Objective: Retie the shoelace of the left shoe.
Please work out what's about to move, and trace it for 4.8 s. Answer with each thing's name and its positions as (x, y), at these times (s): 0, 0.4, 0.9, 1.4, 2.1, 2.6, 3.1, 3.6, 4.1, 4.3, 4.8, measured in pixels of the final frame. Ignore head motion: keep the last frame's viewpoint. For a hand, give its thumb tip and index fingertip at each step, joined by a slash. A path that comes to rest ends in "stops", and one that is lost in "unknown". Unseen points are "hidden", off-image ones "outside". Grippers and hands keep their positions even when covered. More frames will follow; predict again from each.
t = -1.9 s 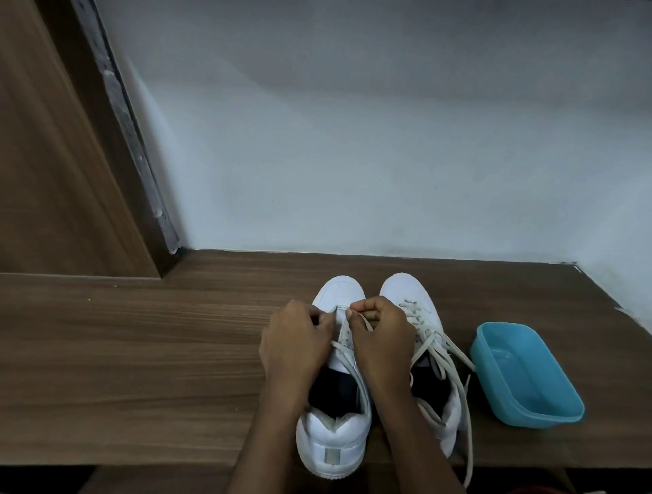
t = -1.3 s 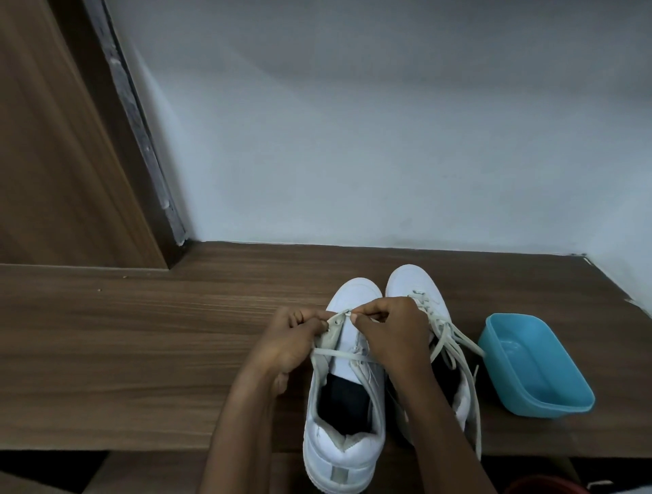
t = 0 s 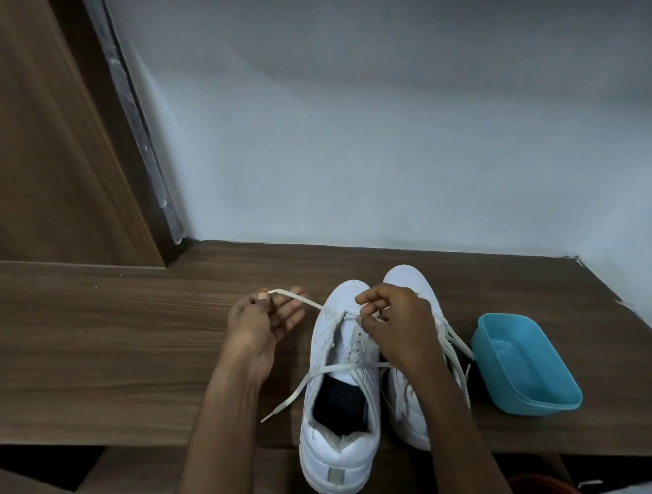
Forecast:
off-white flat shoelace: (341, 318) (337, 317) (346, 312) (359, 296) (351, 311) (327, 319) (341, 325) (331, 316) (344, 312) (346, 308) (349, 300)
left hand: (263, 293)/(273, 295) (292, 279)/(301, 277) (352, 313)/(358, 312) (315, 291)/(317, 295) (288, 280)/(296, 290) (253, 262)/(247, 285) (306, 296)/(303, 318) (251, 258)/(250, 282) (305, 300)/(297, 319) (297, 279)/(307, 297) (319, 287)/(306, 285)
right hand: (364, 318)/(356, 303) (366, 309)/(360, 293) (356, 311)/(344, 290) (405, 302)/(404, 297) (377, 309)/(361, 308) (332, 332)/(336, 328) (327, 353)/(345, 317) (383, 300)/(382, 288) (412, 283)/(412, 274) (403, 284)/(401, 268) (361, 298)/(351, 289)

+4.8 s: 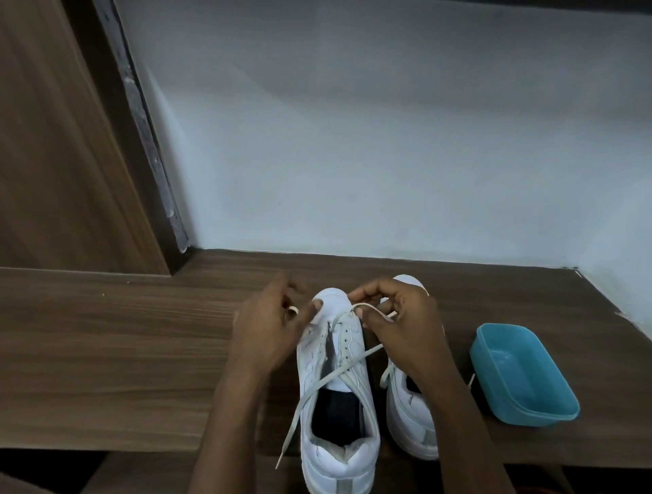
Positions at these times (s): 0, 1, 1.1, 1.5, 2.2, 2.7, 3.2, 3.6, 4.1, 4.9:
off-white flat shoelace: (349, 310) (354, 297) (358, 297) (366, 310) (378, 318) (388, 311) (370, 298) (353, 299) (365, 304) (363, 294)
left hand: (321, 297)/(308, 295) (322, 305)/(333, 310) (329, 311)/(337, 316) (296, 303)/(299, 313) (385, 325)/(394, 295) (392, 324)/(391, 316) (341, 291)/(338, 301) (330, 293)/(331, 287) (358, 298)/(363, 310) (320, 297)/(329, 310)
right hand: (361, 308)/(352, 299) (388, 296)/(391, 303) (399, 286)/(400, 291) (474, 267)/(464, 278) (402, 291)/(391, 286) (424, 270)/(395, 283) (413, 298)/(421, 321) (431, 327)/(394, 301) (364, 297)/(361, 286) (433, 281)/(439, 272)

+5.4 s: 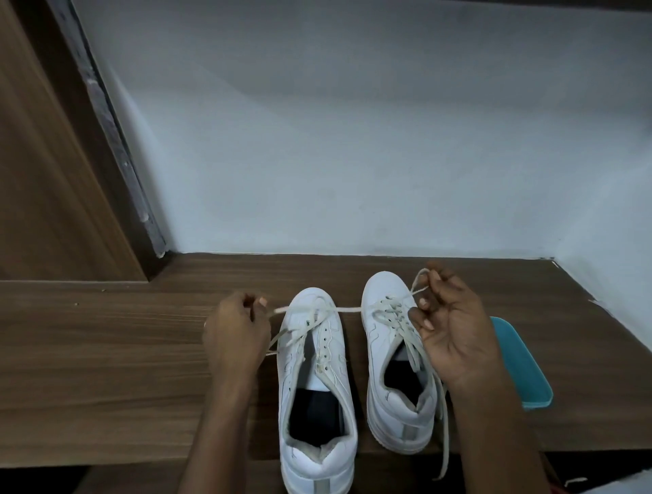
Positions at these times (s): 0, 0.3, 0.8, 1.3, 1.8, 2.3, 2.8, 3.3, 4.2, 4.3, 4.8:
off-white flat shoelace: (331, 310) (333, 314) (294, 331) (285, 336) (284, 320) (239, 338) stops
left hand: (257, 293)/(258, 300) (328, 276)/(335, 321) (269, 269)/(279, 262) (275, 274)/(286, 274) (291, 286)/(293, 292) (310, 316)/(312, 322) (313, 320)/(314, 329) (320, 329)/(322, 334) stops
right hand: (424, 278)/(426, 267) (350, 305)/(342, 302) (332, 334)/(331, 313) (317, 316)/(317, 318) (352, 307)/(334, 295) (298, 371)/(327, 334) (336, 328)/(332, 334) (337, 329)/(325, 328) (338, 330)/(325, 329) (336, 330)/(325, 330) (327, 335)/(329, 328)

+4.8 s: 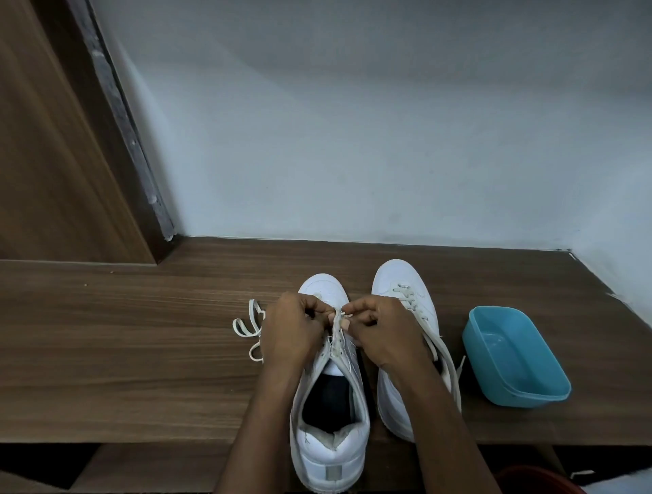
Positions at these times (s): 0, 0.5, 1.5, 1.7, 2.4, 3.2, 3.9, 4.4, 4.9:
off-white flat shoelace: (250, 324) (246, 324) (317, 313) (316, 314) (319, 313) (324, 315) (318, 312) (331, 313) (331, 313)
left hand: (328, 316)/(336, 318) (326, 315)/(327, 313) (263, 310)/(282, 304) (277, 319)/(289, 313) (268, 307)/(281, 304) (309, 332)/(298, 320) (287, 284)/(292, 287) (314, 310)/(314, 302) (304, 303)/(302, 310)
right hand: (338, 322)/(340, 315) (349, 313)/(343, 307) (407, 267)/(403, 265) (363, 290)/(358, 286) (424, 253)/(426, 263) (372, 281)/(366, 284) (345, 316)/(348, 309) (369, 313)/(361, 304) (357, 317)/(359, 325)

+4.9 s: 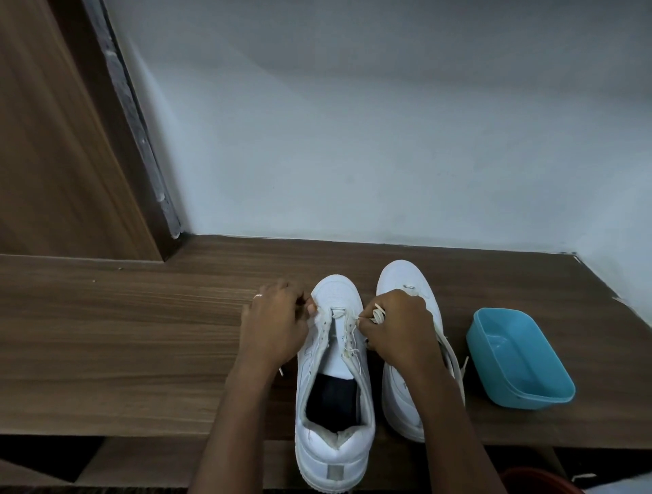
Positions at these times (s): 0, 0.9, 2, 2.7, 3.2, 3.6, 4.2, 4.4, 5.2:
left hand: (310, 302)/(308, 309) (317, 318)/(323, 309) (313, 300)/(311, 324) (307, 293)/(307, 321) (311, 296)/(308, 322) (313, 293)/(304, 321) (332, 313)/(323, 308) (325, 309)/(323, 309) (315, 296)/(314, 305)
right hand: (363, 316)/(365, 324) (361, 311)/(356, 320) (357, 312)/(354, 311) (364, 311)/(352, 315) (368, 315)/(365, 311) (376, 315)/(361, 300) (364, 316)/(356, 318) (371, 313)/(355, 315) (367, 304)/(359, 304)

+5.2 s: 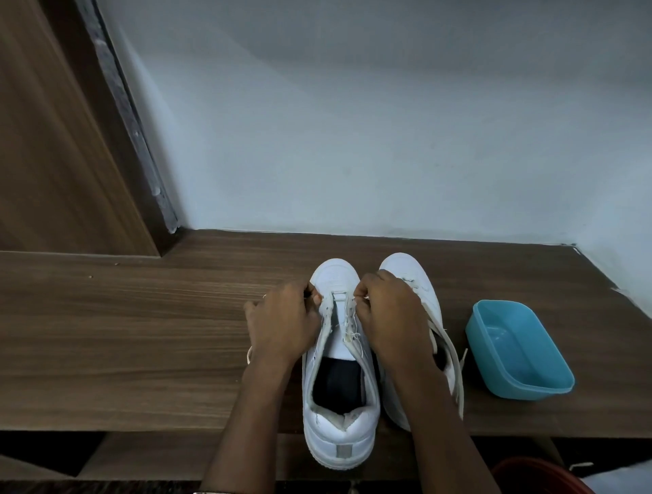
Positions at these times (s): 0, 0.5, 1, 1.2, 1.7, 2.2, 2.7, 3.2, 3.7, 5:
white left sneaker: (339, 364) (337, 369) (337, 369) (337, 369) (337, 369) (337, 369) (337, 369) (352, 413) outside outside
off-white flat shoelace: (339, 296) (336, 300) (339, 298) (328, 289) (358, 106) outside (353, 72) outside outside (427, 224)
left hand: (314, 290)/(312, 299) (311, 298)/(304, 314) (316, 253)/(328, 286) (316, 181)/(331, 222) outside unknown
right hand: (366, 297)/(358, 297) (370, 295)/(368, 293) (402, 257)/(386, 255) (427, 195)/(408, 189) outside unknown

